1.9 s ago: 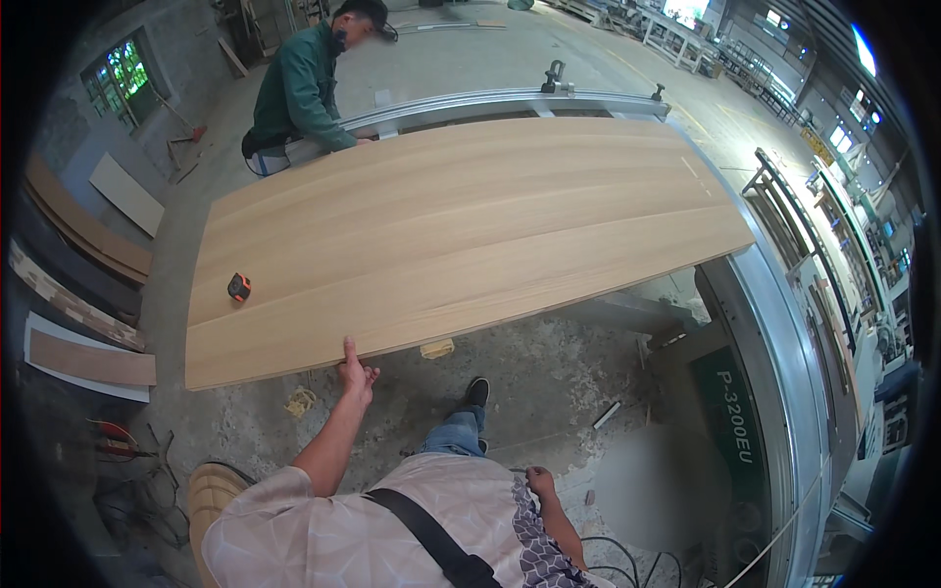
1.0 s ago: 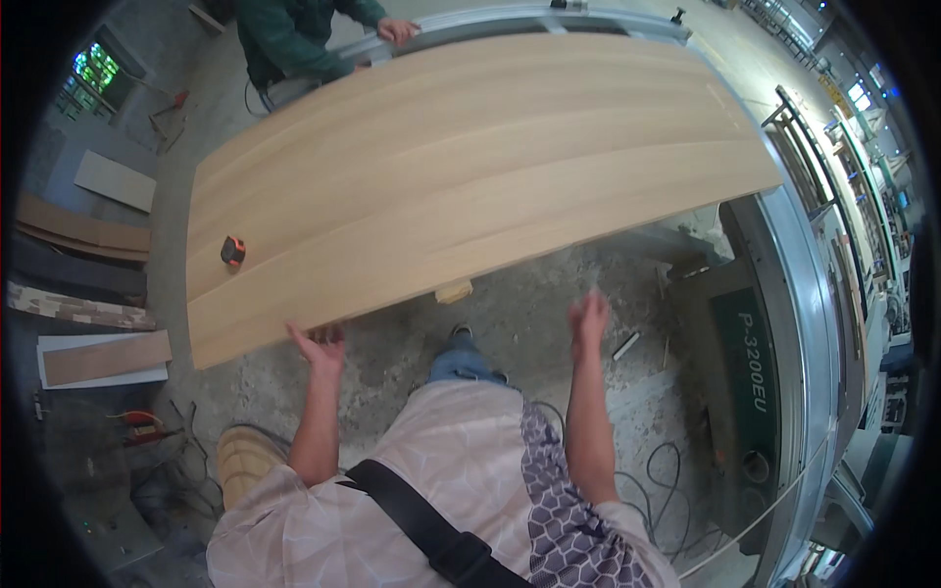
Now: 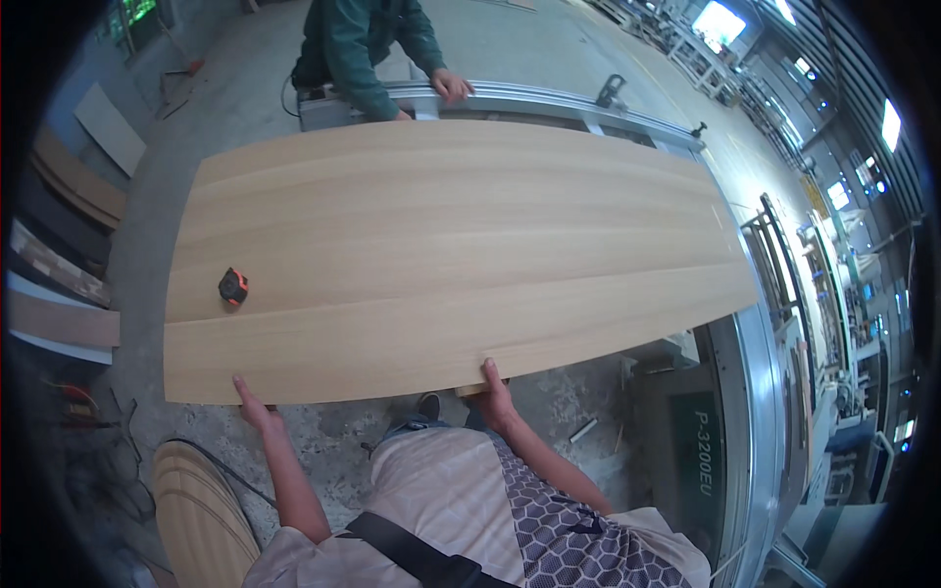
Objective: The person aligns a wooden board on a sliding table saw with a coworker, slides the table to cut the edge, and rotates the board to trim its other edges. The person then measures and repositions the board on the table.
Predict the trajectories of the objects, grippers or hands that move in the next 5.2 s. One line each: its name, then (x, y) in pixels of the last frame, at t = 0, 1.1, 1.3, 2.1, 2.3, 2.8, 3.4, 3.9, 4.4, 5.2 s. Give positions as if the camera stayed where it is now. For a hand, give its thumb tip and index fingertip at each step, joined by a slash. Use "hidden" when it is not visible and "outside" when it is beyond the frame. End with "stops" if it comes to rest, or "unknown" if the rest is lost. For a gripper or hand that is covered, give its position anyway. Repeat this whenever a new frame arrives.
large wooden board: (448, 257) (468, 242) stops

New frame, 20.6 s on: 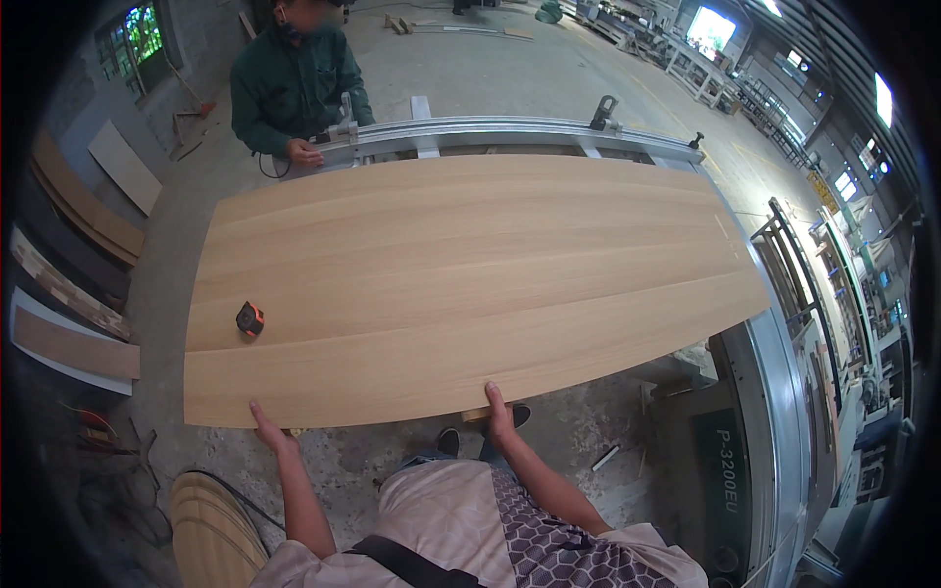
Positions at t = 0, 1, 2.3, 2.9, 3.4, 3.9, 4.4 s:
left hand: (251, 402)/(259, 402) (251, 400)/(260, 400) (378, 398)/(366, 380) (326, 402)/(346, 375) (273, 428)/(284, 394) (276, 415)/(286, 391) (276, 417)/(288, 393)

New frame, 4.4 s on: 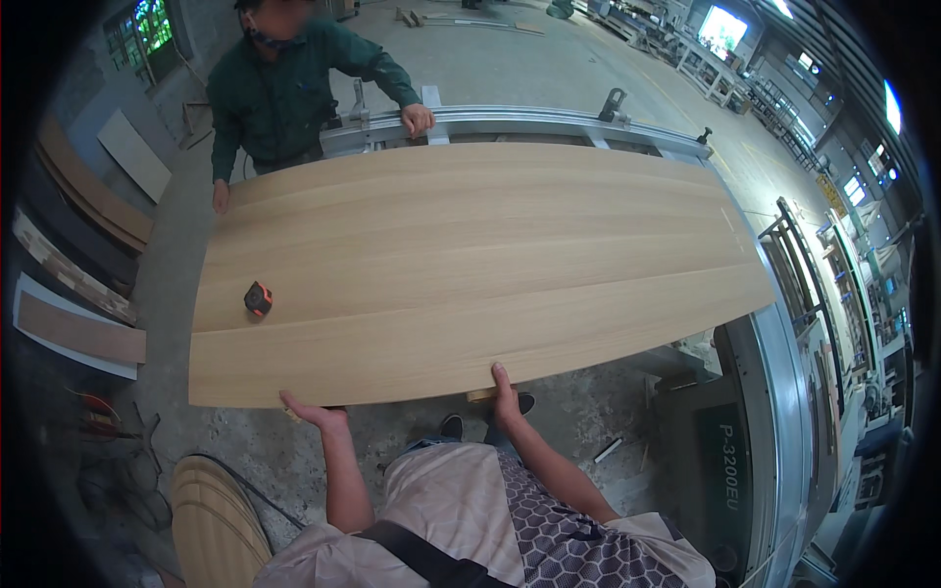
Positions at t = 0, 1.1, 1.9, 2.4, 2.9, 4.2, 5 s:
large wooden board: (470, 262) (488, 271) (485, 275) (584, 264) (572, 280) (484, 328) (622, 327)
left hand: (281, 394)/(294, 371) (284, 422)/(297, 401) (393, 424)/(408, 413) (400, 410)/(404, 394) (379, 425)/(382, 412) (417, 471)/(426, 457) (418, 344)/(402, 317)
right hand: (497, 366)/(490, 368) (624, 346)/(604, 339) (665, 324)/(651, 322) (685, 322)/(667, 321) (690, 344)/(674, 340) (700, 364)/(719, 370) (694, 360)/(710, 359)

